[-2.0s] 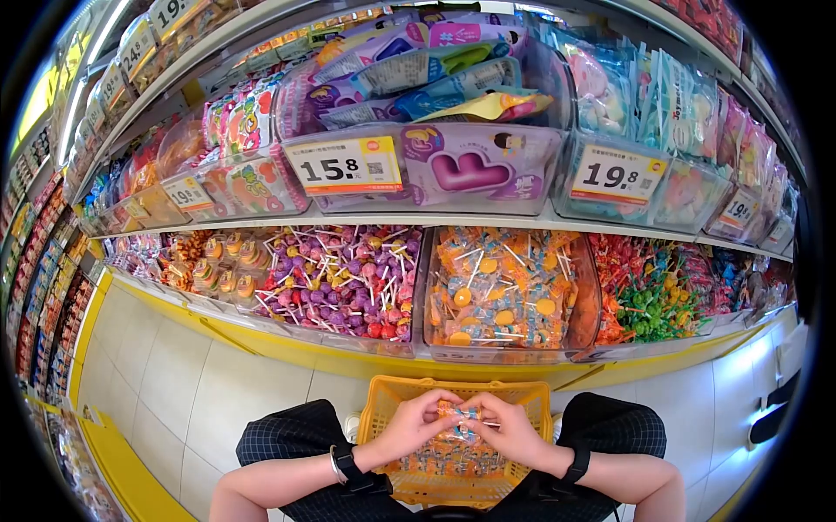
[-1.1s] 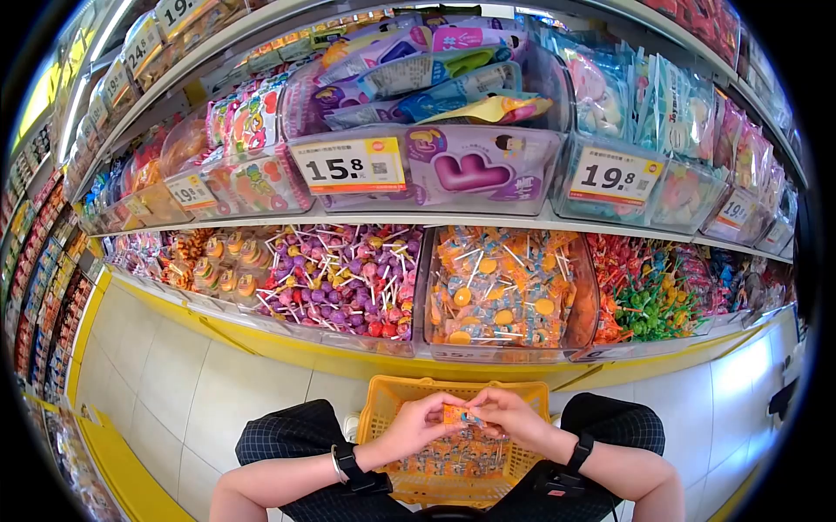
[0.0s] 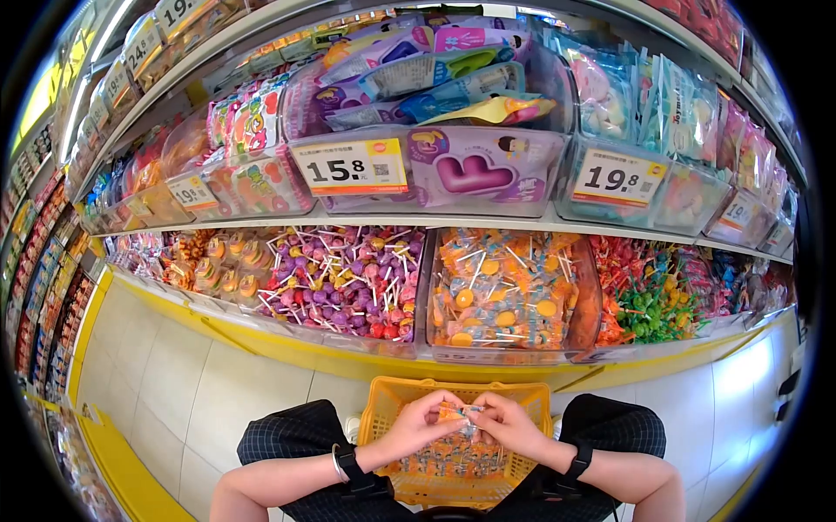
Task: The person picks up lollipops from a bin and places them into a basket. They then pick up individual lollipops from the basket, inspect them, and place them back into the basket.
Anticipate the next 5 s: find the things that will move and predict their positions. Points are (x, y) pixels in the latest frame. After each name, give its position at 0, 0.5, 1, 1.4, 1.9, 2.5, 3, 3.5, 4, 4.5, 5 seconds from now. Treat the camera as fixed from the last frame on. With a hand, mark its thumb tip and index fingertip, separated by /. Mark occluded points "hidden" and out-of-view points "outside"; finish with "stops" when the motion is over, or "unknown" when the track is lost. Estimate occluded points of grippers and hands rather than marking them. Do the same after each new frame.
left hand: (463, 418)/(463, 407) (456, 411)/(458, 400) (456, 406)/(460, 397) (455, 402)/(464, 401) (455, 409)/(456, 411) stops

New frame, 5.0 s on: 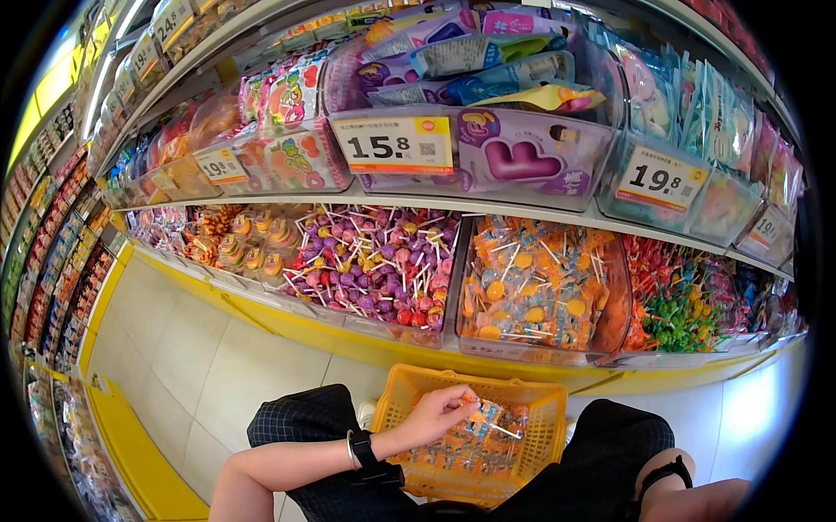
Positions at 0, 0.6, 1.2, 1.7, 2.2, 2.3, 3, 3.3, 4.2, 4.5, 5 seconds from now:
orange lollipop in printed wrapper: (482, 416) (482, 418) (486, 421) (484, 420) (478, 407) (481, 407) (483, 402) (484, 398) (485, 405) stops
left hand: (478, 404)/(475, 405) (478, 405)/(477, 406) (482, 407)/(481, 409) (479, 407)/(477, 408) (472, 398)/(472, 396) (472, 397)/(472, 395) (475, 397)/(481, 385) (476, 399)/(483, 384) (476, 401)/(480, 393) stops

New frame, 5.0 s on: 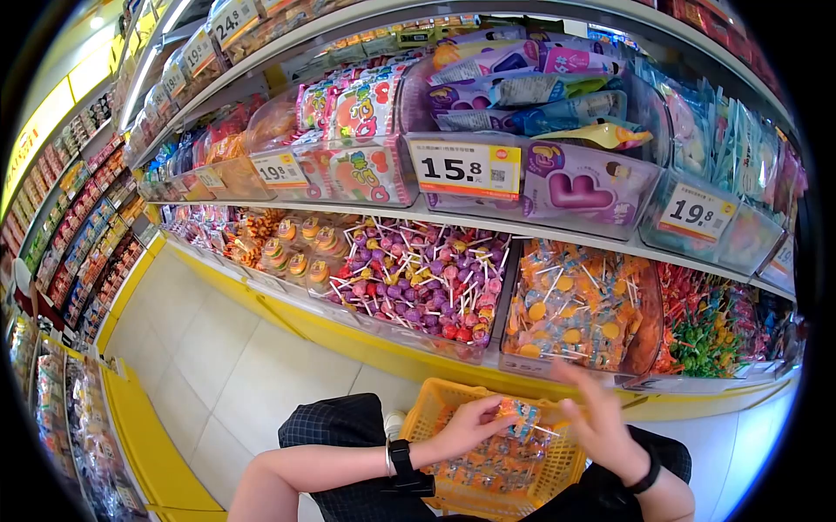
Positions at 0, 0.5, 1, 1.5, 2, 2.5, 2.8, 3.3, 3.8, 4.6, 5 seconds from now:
left hand: (513, 413)/(517, 404) (516, 415)/(520, 404) (517, 416)/(524, 397) (518, 419)/(525, 408) (517, 419)/(525, 404) (522, 439)/(533, 403) (525, 431)/(532, 400) (521, 437)/(530, 405) stops
right hand: (552, 405)/(553, 371) (530, 426)/(530, 415) (529, 424)/(532, 415) stops

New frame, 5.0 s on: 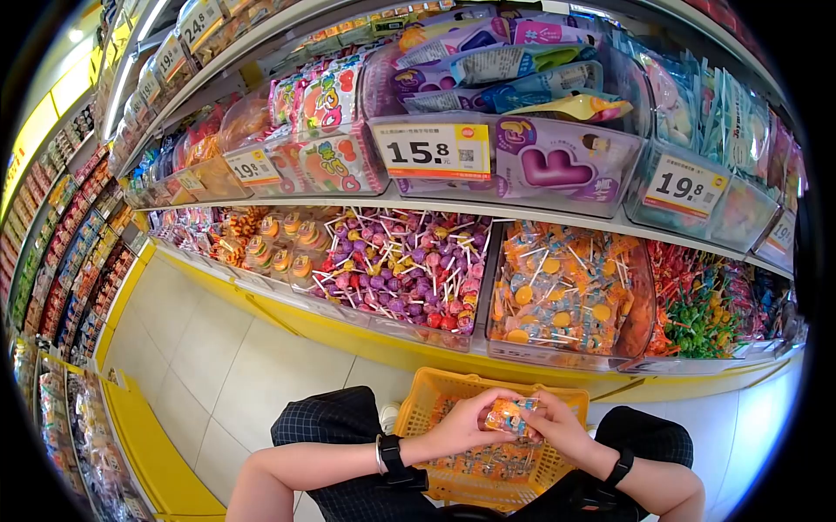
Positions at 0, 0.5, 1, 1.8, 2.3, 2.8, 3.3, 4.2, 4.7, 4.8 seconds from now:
orange lollipop in printed wrapper: (511, 415) (513, 414) (509, 425) (478, 419) hidden hidden hidden hidden hidden hidden
left hand: (511, 432)/(520, 395) (511, 423)/(520, 392) (501, 419)/(503, 407) (445, 409)/(447, 380) (411, 397)/(412, 364) (408, 393)/(410, 363) (444, 406)/(456, 398) (506, 411)/(516, 407) (496, 409)/(505, 407) (492, 402)/(502, 402)
right hand: (522, 409)/(523, 408) (523, 406)/(524, 403) (519, 408)/(519, 403) (479, 421)/(479, 423) (452, 441)/(451, 445) (449, 441)/(453, 439) (449, 415)/(451, 410) (547, 331)/(548, 313) (557, 319)/(560, 314) (570, 316)/(573, 312)

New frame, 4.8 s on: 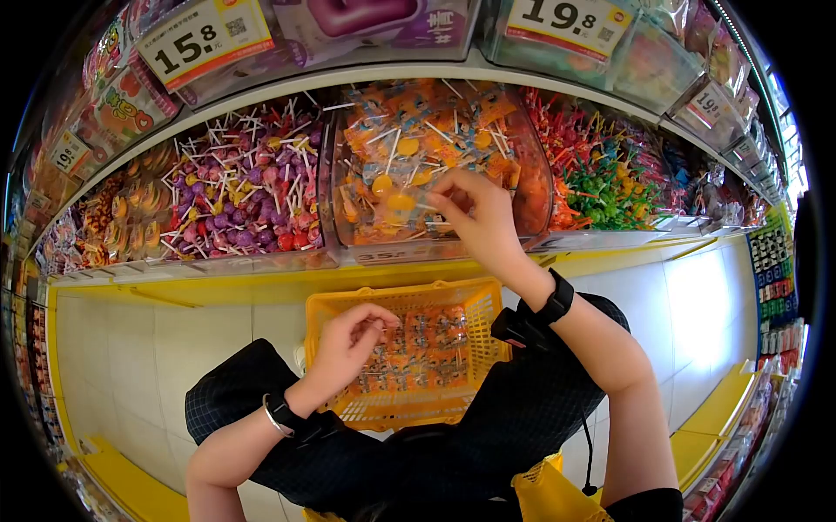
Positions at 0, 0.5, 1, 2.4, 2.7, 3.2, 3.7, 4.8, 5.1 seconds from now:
orange lollipop in printed wrapper: (404, 202) (386, 329) (400, 332) (384, 324) (384, 325) (385, 323) (387, 319) (389, 327) (385, 338)
left hand: (378, 321)/(390, 317) (358, 309)/(385, 312) (387, 326)/(396, 312) (389, 336)/(386, 300) (391, 338)/(392, 300) (385, 334)/(388, 305) (364, 313)/(363, 316) (375, 325)/(374, 311) (370, 342)/(369, 327)
right hand: (439, 199)/(442, 193) (423, 343)/(413, 343) (417, 330)/(421, 324) (421, 327)/(430, 338) (421, 328)/(433, 337) (422, 328)/(433, 338) (419, 332)/(428, 343) (413, 334)/(419, 339) (400, 342)/(412, 345)

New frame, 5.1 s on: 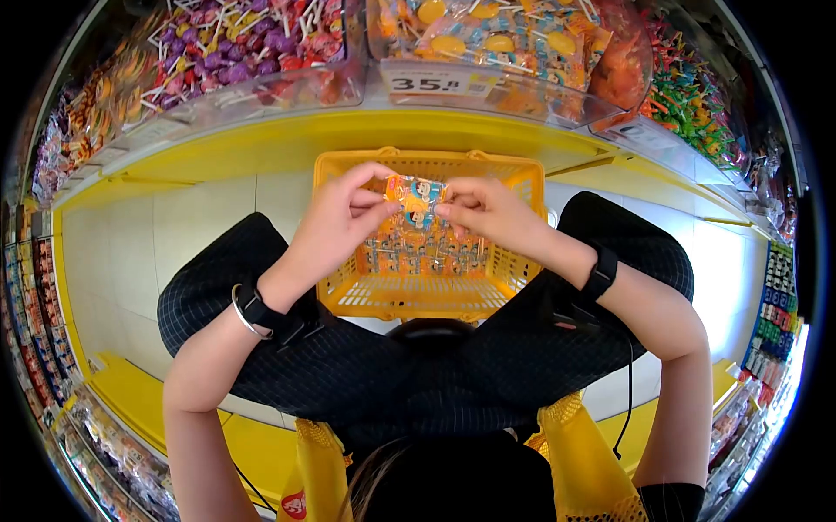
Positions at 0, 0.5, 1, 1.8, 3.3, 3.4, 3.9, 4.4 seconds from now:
orange lollipop in printed wrapper: (415, 201) (412, 233) hidden hidden hidden hidden hidden hidden
orange lollipop in printed wrapper: hidden hidden hidden hidden (468, 74) (465, 115) (459, 180) (453, 187)
left hand: (395, 205)/(395, 185) (326, 206)/(324, 201) (317, 203)/(312, 200) (355, 194)/(349, 191) (421, 114)/(471, 136) (395, 104)/(460, 123) (435, 152)/(454, 139) (438, 167)/(450, 148)
right hand: (436, 209)/(449, 216) (411, 234)/(421, 238) (405, 242)/(411, 248) (389, 207)/(394, 205) (528, 72)/(522, 49) (516, 140)/(504, 111) (485, 175)/(501, 157) (462, 180)/(477, 185)

